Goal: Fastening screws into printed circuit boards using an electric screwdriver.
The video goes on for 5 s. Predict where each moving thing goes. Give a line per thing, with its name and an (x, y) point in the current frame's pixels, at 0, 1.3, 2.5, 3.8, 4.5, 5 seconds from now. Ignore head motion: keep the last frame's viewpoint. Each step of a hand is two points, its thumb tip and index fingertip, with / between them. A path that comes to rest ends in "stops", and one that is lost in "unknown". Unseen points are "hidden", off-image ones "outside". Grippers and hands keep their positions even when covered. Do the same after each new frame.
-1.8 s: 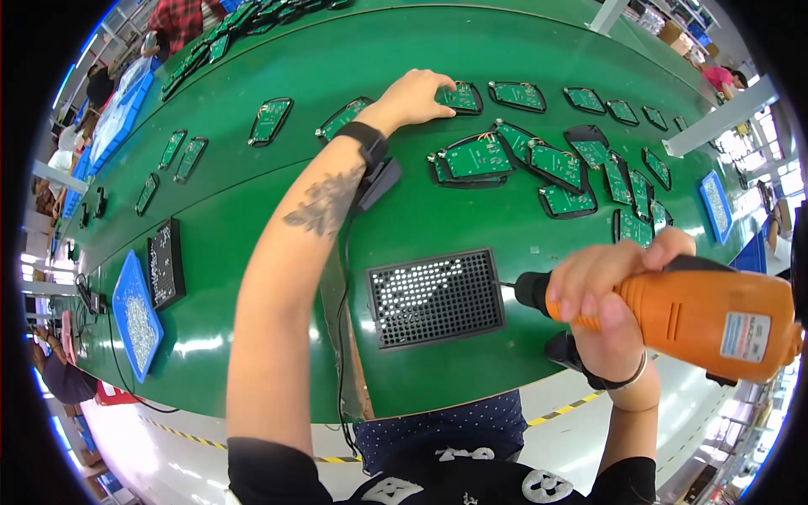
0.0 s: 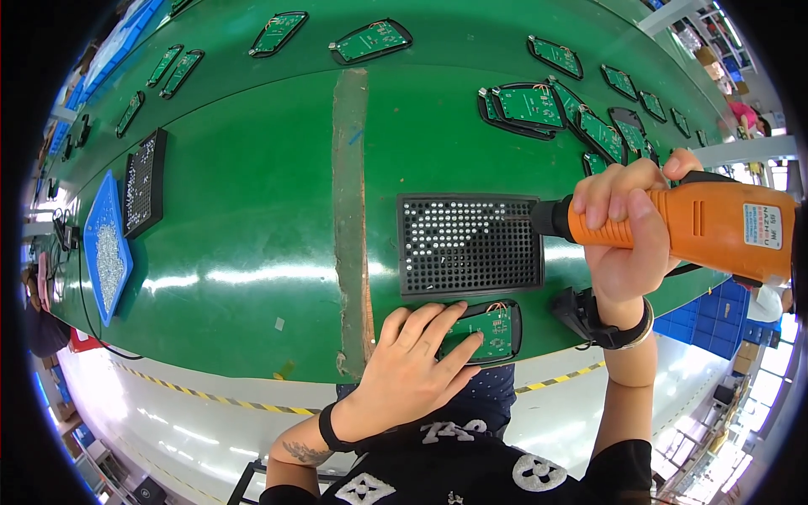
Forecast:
orange electric screwdriver: (675, 225) (619, 435) (596, 433) (599, 246) (542, 413) (526, 410)
green circuit board in black housing: (477, 333) (480, 334) (474, 333) hidden (433, 335) (431, 336)
right hand: (643, 199)/(667, 157) (591, 455)/(646, 428) (555, 466)/(612, 429) (629, 231)/(639, 175) (524, 466)/(586, 414) (502, 450)/(560, 405)

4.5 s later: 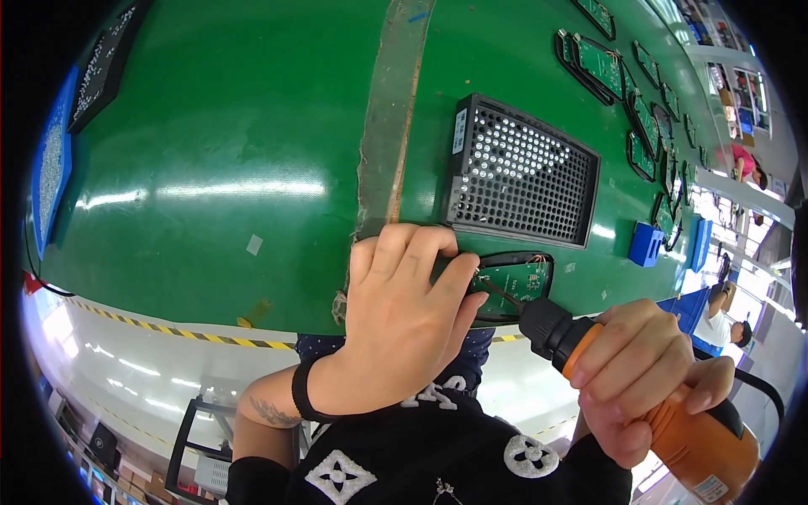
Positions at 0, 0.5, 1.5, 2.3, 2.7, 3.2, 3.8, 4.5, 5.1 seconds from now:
orange electric screwdriver: (644, 394) (643, 392) (721, 372) (736, 235) (735, 224) (707, 377) (647, 394) stops
green circuit board in black housing: (502, 287) (498, 287) outside outside stops
green circuit board in black housing: (595, 15) (595, 15) (595, 15) (572, 293) (525, 276) (539, 275) (530, 273) stops
left hand: (464, 300)/(471, 263) (463, 300)/(469, 267) outside (469, 348)/(515, 293) (477, 329)/(499, 288) (479, 316)/(504, 284) (475, 313)/(496, 290) unknown
right hand: (615, 452)/(699, 395) (606, 438)/(687, 386) (723, 376)/(735, 351) (719, 196)/(744, 186) (728, 200)/(745, 182) (704, 421)/(750, 387) (634, 437)/(695, 411) (637, 441)/(708, 402) (638, 443)/(693, 404)

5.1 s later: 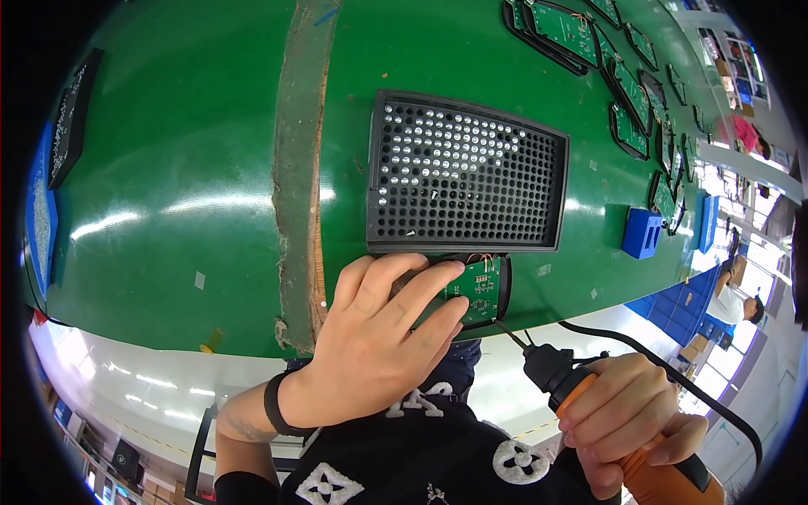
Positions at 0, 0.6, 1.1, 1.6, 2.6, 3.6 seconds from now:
orange electric screwdriver: (621, 429) (715, 358) (712, 228) (710, 228) (603, 431) (690, 368)
green circuit board in black housing: (467, 292) (488, 298) (471, 298) (475, 298) hidden (492, 345)
left hand: (438, 327)/(450, 304) (460, 333)/(480, 310) (439, 313)/(439, 274) (441, 314)/(436, 276) unknown
right hand: (602, 489)/(673, 457) (724, 401)/(773, 357) (757, 233)/(778, 183) (752, 240)/(780, 188) (571, 497)/(666, 452) (685, 368)/(698, 332)

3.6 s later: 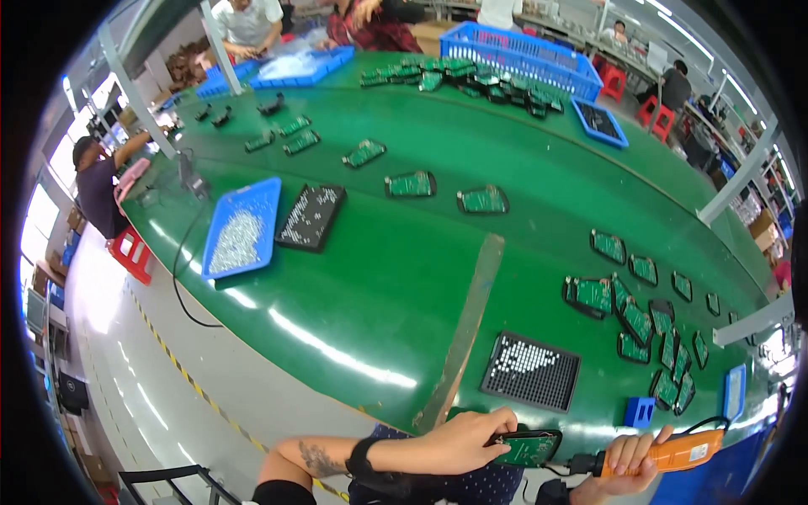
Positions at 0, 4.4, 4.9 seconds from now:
orange electric screwdriver: (656, 456) (622, 432) (619, 429)
green circuit board in black housing: (524, 447) (532, 202) (532, 202)
right hand: (649, 454)/(659, 434) (617, 426)/(622, 414) (610, 430)/(614, 417)

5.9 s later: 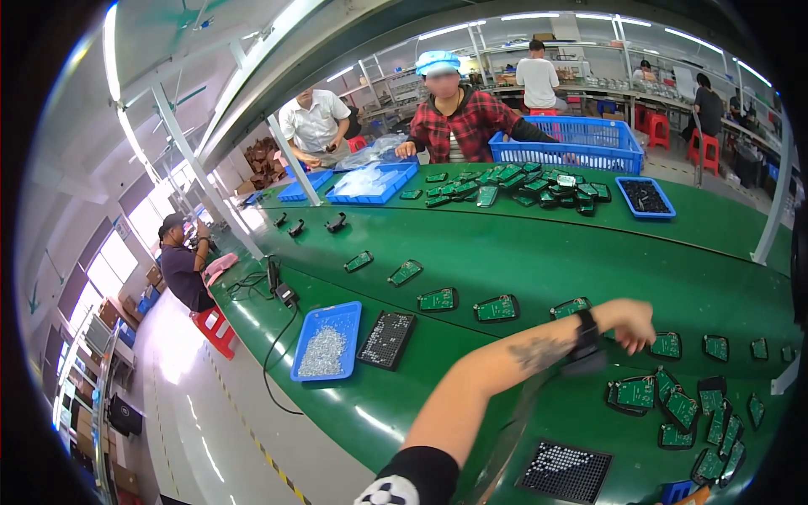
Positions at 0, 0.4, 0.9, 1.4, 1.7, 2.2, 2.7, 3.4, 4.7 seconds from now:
orange electric screwdriver: (694, 497) outside outside outside outside outside outside (676, 455) (653, 437)
green circuit board in black housing: (623, 340) (623, 340) (623, 340) (623, 340) (623, 340) (609, 328) (549, 421) outside outside
left hand: (647, 341)/(633, 349) (554, 423)/(550, 410) (559, 413)/(558, 398) (580, 359)/(578, 345) (593, 343)/(592, 327) (601, 338)/(603, 309) (544, 428)/(551, 405) outside outside
right hand: outside outside outside/(662, 499) outside/(648, 503) outside outside/(650, 503) outside/(658, 496) (650, 444)/(674, 426) (614, 447)/(637, 420)

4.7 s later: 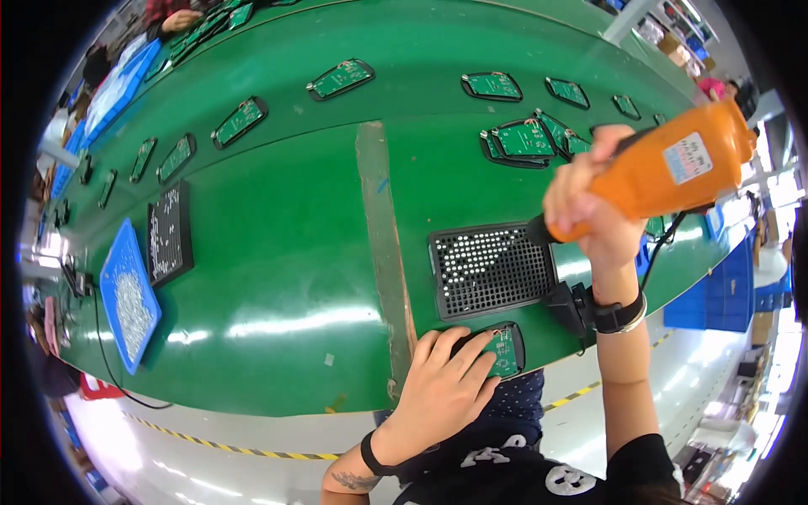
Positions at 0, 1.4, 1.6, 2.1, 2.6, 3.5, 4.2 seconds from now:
orange electric screwdriver: (644, 177) hidden (613, 432) (611, 423) (617, 252) (564, 398) (546, 394)
green circuit board in black housing: (490, 352) (487, 352) (487, 352) (489, 351) (472, 358) hidden (473, 357)
left hand: (492, 382)/(489, 359) (486, 382)/(485, 356) (488, 381)/(486, 355) (488, 380)/(485, 355) (452, 373)/(436, 349) unknown

